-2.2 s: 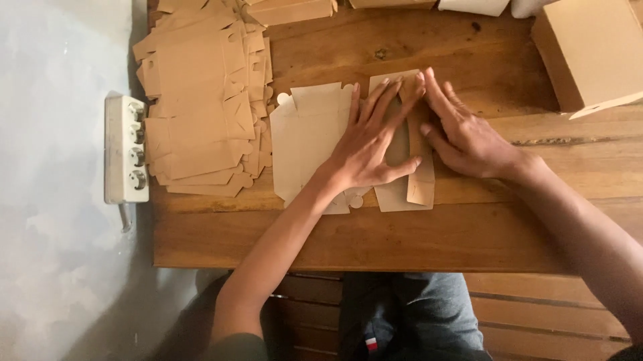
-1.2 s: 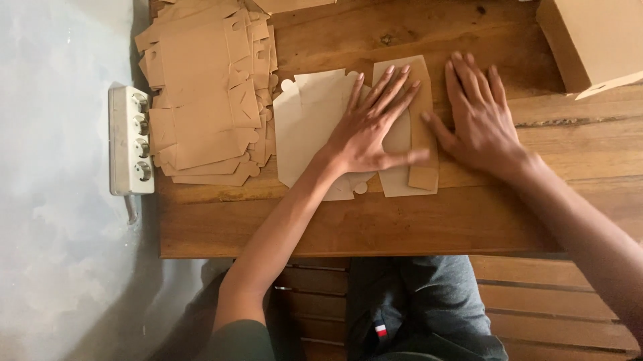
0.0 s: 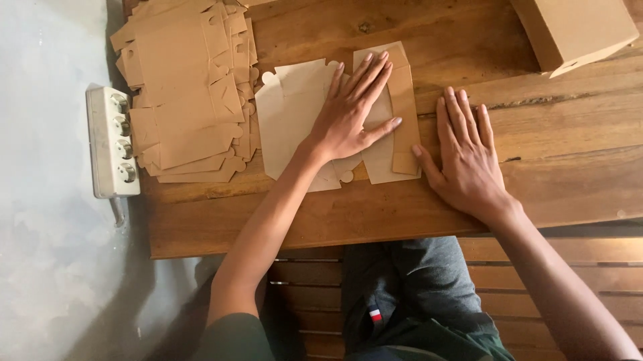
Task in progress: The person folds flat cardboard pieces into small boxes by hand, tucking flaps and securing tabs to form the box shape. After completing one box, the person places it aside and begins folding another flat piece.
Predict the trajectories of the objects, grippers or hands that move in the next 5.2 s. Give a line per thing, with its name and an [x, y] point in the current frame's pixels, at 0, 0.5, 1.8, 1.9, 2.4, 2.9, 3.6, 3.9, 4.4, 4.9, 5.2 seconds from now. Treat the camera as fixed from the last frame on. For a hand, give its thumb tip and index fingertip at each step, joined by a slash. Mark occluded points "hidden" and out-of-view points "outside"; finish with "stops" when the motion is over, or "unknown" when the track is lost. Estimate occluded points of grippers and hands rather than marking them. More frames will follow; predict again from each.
right hand: [416, 149]/[439, 98] [400, 95]/[429, 40] [415, 147]/[435, 96] [415, 146]/[435, 95] [404, 73]/[425, 23] [409, 94]/[420, 44] [415, 142]/[423, 92] [403, 97]/[417, 45] [406, 73]/[417, 22] [412, 134]/[425, 80] [415, 152]/[426, 96]

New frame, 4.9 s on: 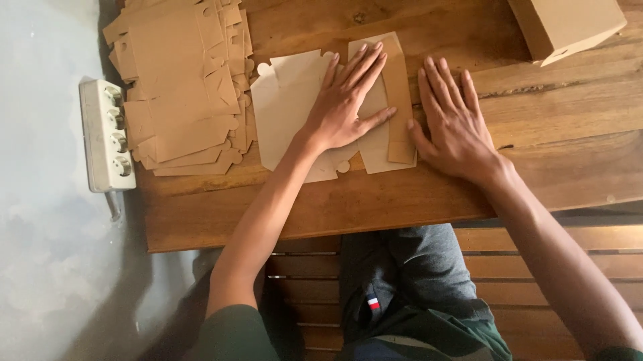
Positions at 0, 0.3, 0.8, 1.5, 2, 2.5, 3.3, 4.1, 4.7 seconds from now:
right hand: [408, 121]/[420, 67] [411, 140]/[421, 83] [400, 71]/[418, 15] [407, 105]/[424, 49] [412, 141]/[430, 86] [403, 82]/[419, 27] [398, 72]/[405, 17] [405, 124]/[414, 63] [396, 63]/[388, 17]

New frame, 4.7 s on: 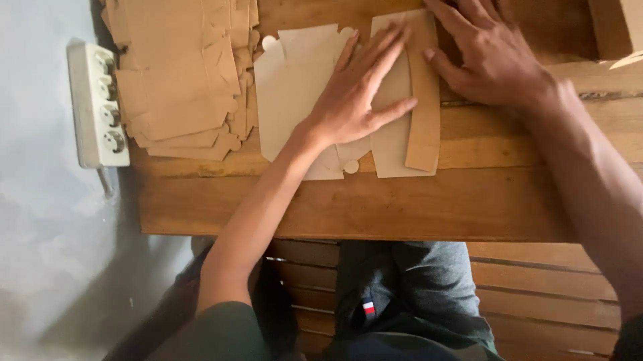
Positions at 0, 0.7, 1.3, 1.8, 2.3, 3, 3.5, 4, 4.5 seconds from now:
flat die-cut cardboard box blank, brown on one side and white on the other: [347, 98] [372, 87] [360, 63] [357, 93] [354, 95] [344, 100] stops
left hand: [419, 103]/[408, 29] outside [201, 5]/outside [394, 82]/[382, 18] [413, 110]/[410, 39] [429, 117]/[399, 32] [430, 117]/[400, 30] [431, 126]/[400, 31] [429, 122]/[402, 47]
right hand: [427, 51]/outside [483, 43]/[460, 51] [480, 12]/[500, 10] [467, 29]/[459, 24] [427, 81]/[416, 48] [423, 105]/[441, 35] [445, 153]/[460, 86] [425, 84]/[449, 17] unknown

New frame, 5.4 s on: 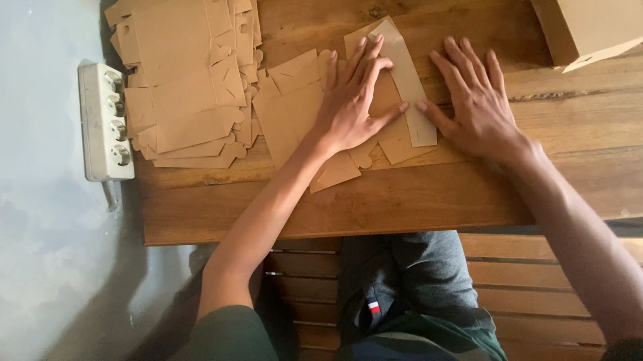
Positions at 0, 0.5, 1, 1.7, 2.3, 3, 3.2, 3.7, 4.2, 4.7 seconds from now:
right hand: [419, 103]/[433, 49] [396, 36]/outside [421, 97]/[428, 41] [423, 98]/[433, 44] [397, 35]/[409, 23] [426, 141]/[436, 88] [426, 139]/[438, 86] [410, 80]/[424, 24] unknown

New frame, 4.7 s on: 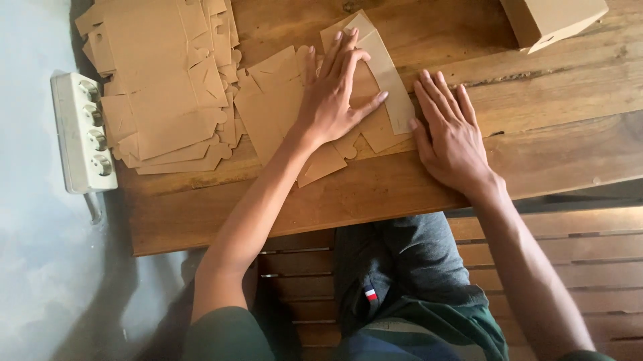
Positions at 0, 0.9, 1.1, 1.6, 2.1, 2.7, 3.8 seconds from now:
right hand: [413, 121]/[416, 79] [385, 46]/[397, 3] [376, 28]/outside [392, 74]/[404, 28] [410, 105]/[419, 60] [380, 37]/outside [405, 101]/[415, 52]

